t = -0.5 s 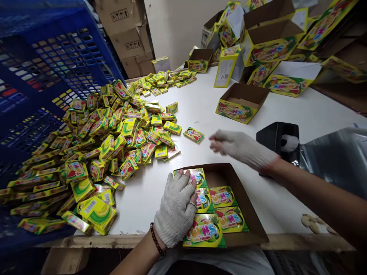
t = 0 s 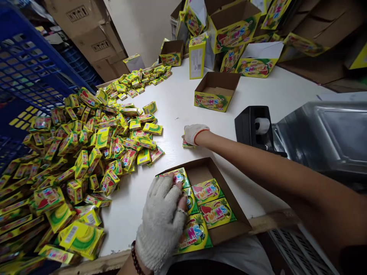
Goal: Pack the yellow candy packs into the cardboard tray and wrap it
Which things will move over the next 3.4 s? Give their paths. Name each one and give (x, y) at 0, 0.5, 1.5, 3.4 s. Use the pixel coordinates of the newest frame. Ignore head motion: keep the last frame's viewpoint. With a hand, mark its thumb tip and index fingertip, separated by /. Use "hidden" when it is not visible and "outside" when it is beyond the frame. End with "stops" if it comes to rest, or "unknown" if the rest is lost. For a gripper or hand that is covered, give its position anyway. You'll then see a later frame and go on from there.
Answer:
yellow candy pack: (188, 142) (193, 143) (200, 191) hidden
left hand: (183, 197)/(187, 189) (216, 205)/(210, 195) (191, 202)/(180, 180) (155, 274)/(117, 194)
right hand: (186, 139)/(184, 131) (201, 145)/(195, 137) (199, 179)/(199, 177) (170, 225)/(149, 210)

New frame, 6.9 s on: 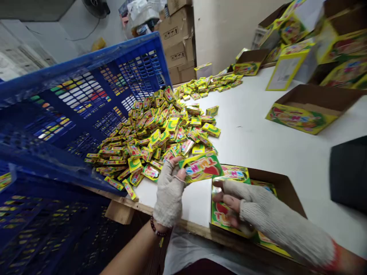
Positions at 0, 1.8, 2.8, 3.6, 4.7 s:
yellow candy pack: (201, 168) (234, 193) stops
left hand: (184, 168)/(181, 159) (172, 179)/(164, 168) (259, 205)/(242, 161) (152, 173)/(144, 161) (231, 174)/(235, 172)

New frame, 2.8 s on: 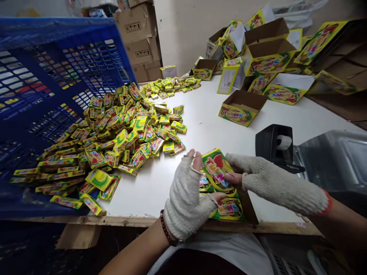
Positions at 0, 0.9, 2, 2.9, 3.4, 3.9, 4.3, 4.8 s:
yellow candy pack: hidden hidden (206, 166) (232, 209) stops
yellow candy pack: hidden hidden hidden (143, 152) (193, 162) (231, 164) (216, 168) (212, 169)
left hand: (216, 188)/(200, 153) (120, 180)/(108, 169) (194, 166)/(198, 164) (149, 161)/(136, 144) (190, 156)/(185, 158) (214, 176)/(202, 157) (219, 194)/(210, 176) (250, 214)/(236, 195)

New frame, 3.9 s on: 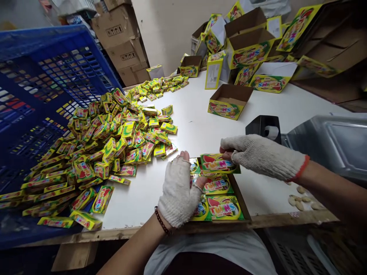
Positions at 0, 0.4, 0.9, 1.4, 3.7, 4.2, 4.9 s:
yellow candy pack: (219, 163) (207, 167) (204, 168) (202, 167) (211, 169) hidden hidden
yellow candy pack: hidden hidden hidden hidden (149, 151) (211, 161) (219, 210)
left hand: (202, 177)/(191, 158) (210, 194)/(201, 176) (243, 211)/(229, 192) (244, 214)/(236, 191) (152, 154)/(147, 149) (196, 188)/(187, 165) (142, 162)/(144, 157)
right hand: (223, 155)/(222, 159) (216, 161)/(212, 161) (213, 165)/(211, 167) (212, 173)/(203, 171) (216, 196)/(213, 197) (213, 167)/(208, 162) (219, 175)/(214, 176)

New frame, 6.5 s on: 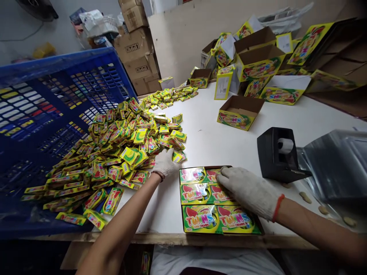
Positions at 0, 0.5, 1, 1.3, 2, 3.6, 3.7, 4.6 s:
yellow candy pack: (177, 157) (212, 167) (220, 177) stops
yellow candy pack: hidden hidden hidden (177, 188) (238, 200) hidden hidden (235, 222)
left hand: (184, 161)/(176, 151) (204, 188)/(202, 170) (131, 187)/(135, 184) (172, 180)/(167, 171) (213, 191)/(218, 176) unknown
right hand: (228, 184)/(220, 182) (210, 165)/(202, 169) (234, 206)/(233, 212) (230, 214)/(217, 204) (223, 182)/(211, 185) unknown

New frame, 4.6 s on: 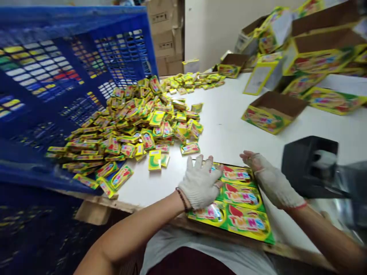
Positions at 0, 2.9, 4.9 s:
clear plastic wrap: (353, 187) outside outside
left hand: (223, 184)/(222, 167) (211, 190)/(218, 171) (220, 180)/(228, 153)
right hand: (247, 160)/(238, 154) outside outside

